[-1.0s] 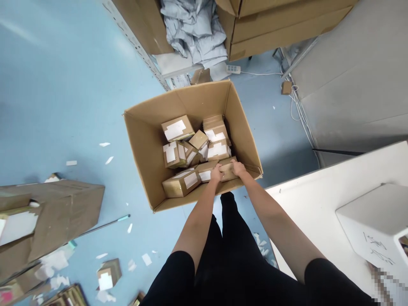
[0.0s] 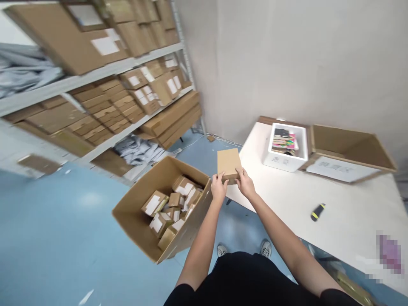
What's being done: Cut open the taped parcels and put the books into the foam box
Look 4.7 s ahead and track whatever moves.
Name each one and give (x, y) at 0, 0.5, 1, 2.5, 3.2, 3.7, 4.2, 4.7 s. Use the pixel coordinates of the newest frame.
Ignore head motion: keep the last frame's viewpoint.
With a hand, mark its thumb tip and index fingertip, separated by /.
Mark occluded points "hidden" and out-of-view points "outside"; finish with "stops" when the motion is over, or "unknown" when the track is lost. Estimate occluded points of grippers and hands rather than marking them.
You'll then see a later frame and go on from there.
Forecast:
small taped cardboard parcel with white label: (229, 165) (292, 188) (286, 182) (292, 188) (289, 187) (293, 191) stops
black and yellow utility knife: (317, 212) (317, 212) (317, 212) (304, 182) (295, 189) (318, 208) (315, 193) (316, 204)
left hand: (226, 180)/(224, 172) (284, 202)/(287, 194) (282, 200)/(276, 187) (286, 197)/(284, 179) (290, 197)/(287, 180) (293, 199)/(288, 182) (291, 197)/(288, 188) (292, 197)/(291, 190)
right hand: (237, 179)/(235, 168) (295, 205)/(296, 194) (292, 199)/(290, 187) (301, 184)/(301, 176) (293, 196)/(292, 186) (311, 209)/(316, 204) (312, 194)/(316, 190) (318, 203)/(314, 197)

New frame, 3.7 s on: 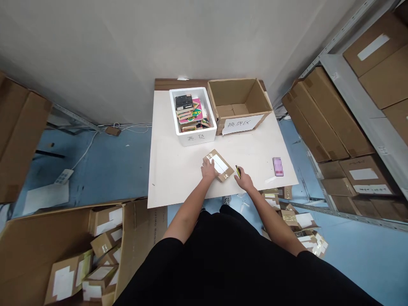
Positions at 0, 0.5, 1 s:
black and yellow utility knife: (238, 172) (234, 158) (238, 167)
right hand: (234, 177)/(237, 168) (231, 161)/(235, 154) (237, 166)/(235, 162)

